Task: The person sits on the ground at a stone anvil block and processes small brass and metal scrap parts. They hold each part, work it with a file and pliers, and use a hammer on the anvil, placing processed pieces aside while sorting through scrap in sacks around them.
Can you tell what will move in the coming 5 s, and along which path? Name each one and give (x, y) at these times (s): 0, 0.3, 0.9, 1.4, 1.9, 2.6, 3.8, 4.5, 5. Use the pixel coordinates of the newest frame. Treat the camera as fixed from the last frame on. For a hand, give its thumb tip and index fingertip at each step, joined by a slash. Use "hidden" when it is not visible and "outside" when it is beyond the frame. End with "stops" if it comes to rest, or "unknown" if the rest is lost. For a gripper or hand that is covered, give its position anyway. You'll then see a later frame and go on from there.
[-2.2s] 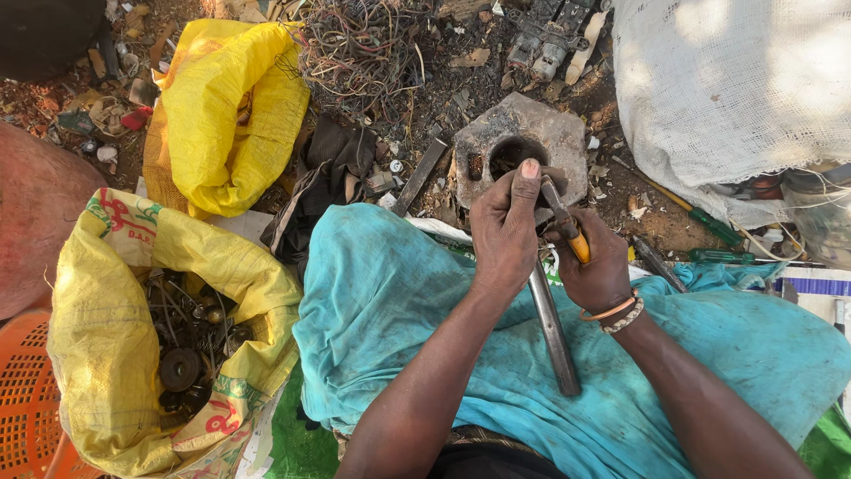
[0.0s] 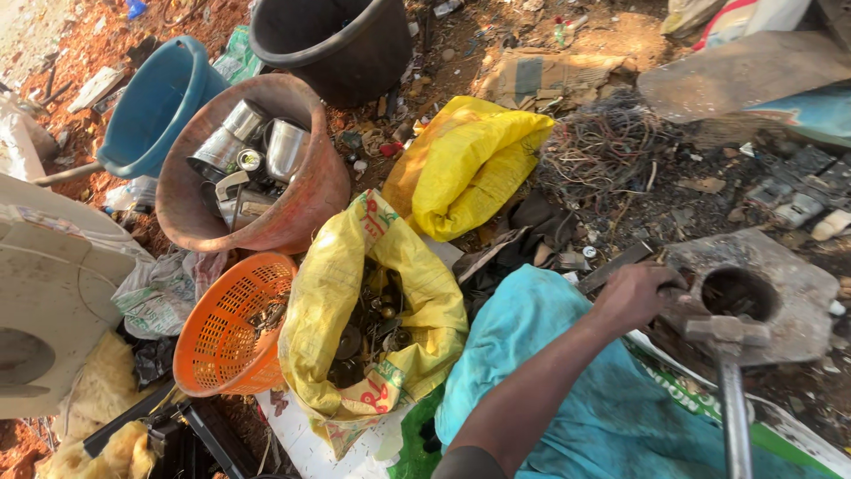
steel hammer: (734, 412) (734, 412) (711, 406) (702, 346) (687, 336) (703, 339) (697, 349) (694, 350) (707, 356)
yellow-handled pliers: hidden outside (811, 392) stops
left hand: (691, 292)/(692, 280) (667, 295)/(674, 278) (662, 287)/(670, 281) (661, 287)/(664, 272) (662, 290)/(665, 274) (663, 294)/(666, 269) (660, 298)/(672, 290) (664, 307)/(670, 298) (655, 303)/(667, 295)

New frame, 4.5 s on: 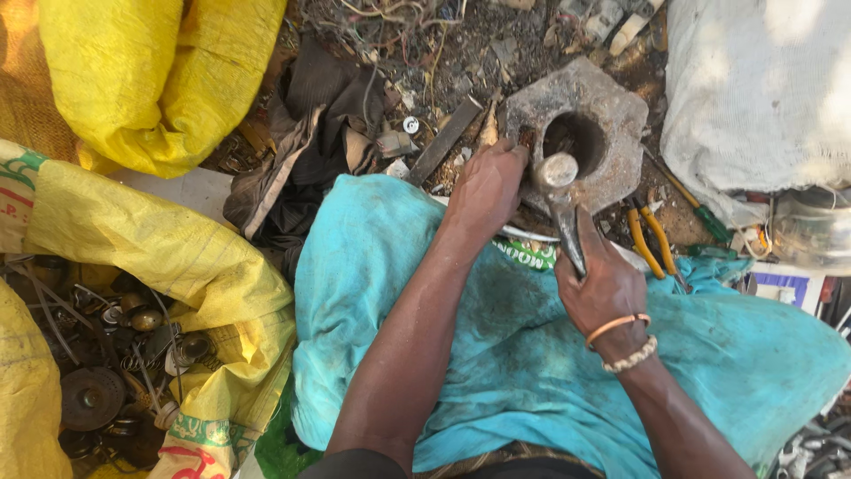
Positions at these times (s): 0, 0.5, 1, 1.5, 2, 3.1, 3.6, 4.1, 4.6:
steel hammer: (569, 239) (582, 241) (597, 247) (592, 245) (573, 241) (601, 292) stops
yellow-handled pliers: (646, 232) (646, 232) (646, 232) (646, 232) (646, 232) (693, 198) (676, 210) (707, 217) (695, 219)
small dark metal scrap part: hidden hidden hidden hidden hidden (556, 179) (647, 148) (671, 151) (676, 160)
left hand: (513, 182)/(518, 169) (503, 178)/(513, 165) (502, 182)/(513, 169) (502, 180)/(514, 171) (502, 179)/(514, 165) (551, 186)/(558, 174) (636, 159)/(628, 144) (671, 166)/(652, 148) (679, 172)/(655, 154)
right hand: (559, 250)/(580, 197) (568, 252)/(593, 199) (577, 256)/(613, 204) (574, 255)/(609, 202) (563, 256)/(584, 206) (679, 209)/(676, 208) (653, 230)/(638, 206) (686, 230)/(676, 189) (656, 231)/(676, 190)

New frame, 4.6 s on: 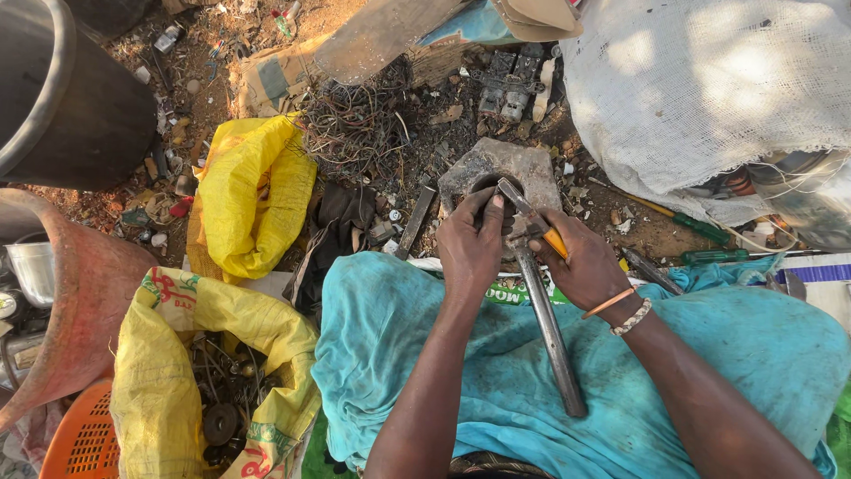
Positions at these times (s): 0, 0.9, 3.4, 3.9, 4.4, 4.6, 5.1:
yellow-handled pliers: (543, 226) (538, 233) (588, 250) (609, 218) (592, 212) (598, 214) (509, 207)
flat steel file: (415, 221) (415, 221) (415, 221) (415, 221) (421, 203) (399, 198) hidden
small dark metal scrap part: (500, 190) (495, 211) hidden hidden hidden hidden hidden
left hand: (496, 198)/(491, 190) (483, 213)/(490, 203) (36, 461)/outside (345, 221)/(346, 219) (426, 210)/(408, 191) (412, 206)/(388, 193) (397, 179)/(390, 174)
right hand: (531, 244)/(544, 209) (518, 257)/(521, 246) (606, 198)/(608, 195) (579, 211)/(608, 196) (572, 235)/(608, 184) (586, 235)/(610, 185) (477, 141)/(485, 135)

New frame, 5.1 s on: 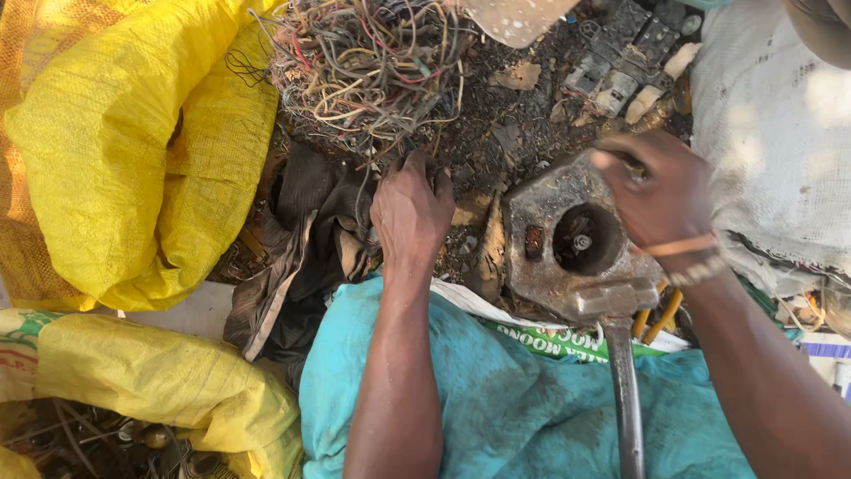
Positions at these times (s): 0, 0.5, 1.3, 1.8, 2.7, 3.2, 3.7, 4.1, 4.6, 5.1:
left hand: (438, 176)/(425, 162) (438, 160)/(428, 158) (444, 159)/(434, 153) (450, 160)/(443, 154) (494, 171)/(498, 153) (481, 144)/(468, 132) (459, 150)/(442, 117) (462, 157)/(461, 151) (466, 153)/(463, 152) (464, 150)/(466, 142)
right hand: (595, 160)/(603, 151) (519, 101)/(524, 93) (530, 175)/(554, 168) (527, 147)/(529, 142) (521, 177)/(518, 161) unknown

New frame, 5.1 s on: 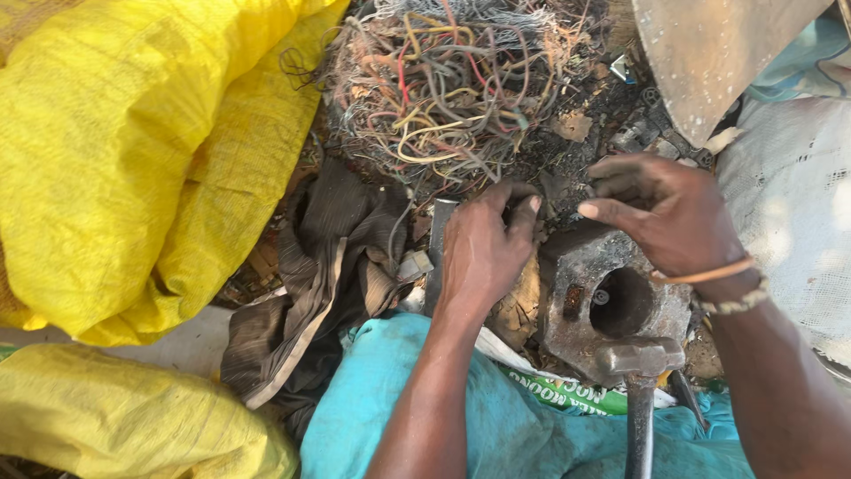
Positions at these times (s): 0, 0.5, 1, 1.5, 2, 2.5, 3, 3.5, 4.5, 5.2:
tiny metal scrap piece: (586, 193) (583, 215) (582, 222) (615, 249) (648, 348) (663, 416) (659, 414) hidden hidden hidden
left hand: (533, 204)/(530, 194) (572, 221)/(574, 205) (577, 211)/(556, 222) (615, 257)/(606, 235) (653, 336)/(615, 348) (675, 397)/(628, 405) (664, 414)/(628, 397) (607, 311)/(564, 267) (514, 264)/(510, 244) (508, 219)/(508, 211)
right hand: (589, 212)/(598, 182) (589, 228)/(594, 207) (583, 222)/(594, 214) (624, 254)/(628, 239) (652, 373)/(665, 355) (667, 445)/(683, 430) (660, 424)/(671, 408) (638, 360)/(622, 344) outside (598, 158)/(615, 130)

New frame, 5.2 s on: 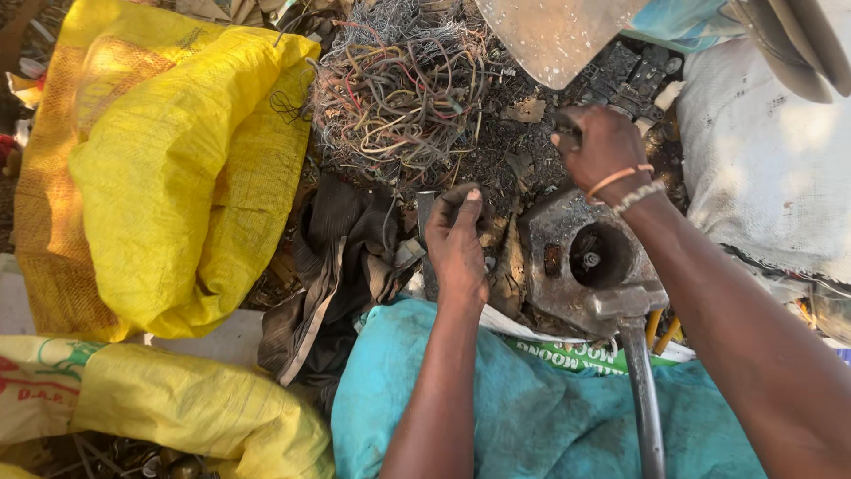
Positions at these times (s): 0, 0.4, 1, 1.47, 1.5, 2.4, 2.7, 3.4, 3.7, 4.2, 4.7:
small brass fitting: hidden hidden hidden hidden hidden hidden hidden hidden (533, 164) (581, 248) (572, 342)
left hand: (476, 195)/(477, 190) (490, 194)/(491, 188) (492, 192)/(492, 186) (494, 192)/(497, 187) (494, 192)/(497, 187) (494, 191)/(498, 185) (483, 191)/(487, 188) (487, 191)/(490, 189) (511, 195)/(498, 173) (549, 209)/(548, 201) (506, 189)/(515, 189)
right hand: (545, 130)/(554, 105) (532, 88)/(530, 83) (526, 126)/(511, 124) (530, 128)/(525, 114) (532, 123)/(526, 113) (503, 142)/(493, 109) (483, 198)/(464, 167) (559, 91)/(554, 100) (545, 172)/(542, 156) (592, 258)/(592, 241) (567, 342)/(567, 329)

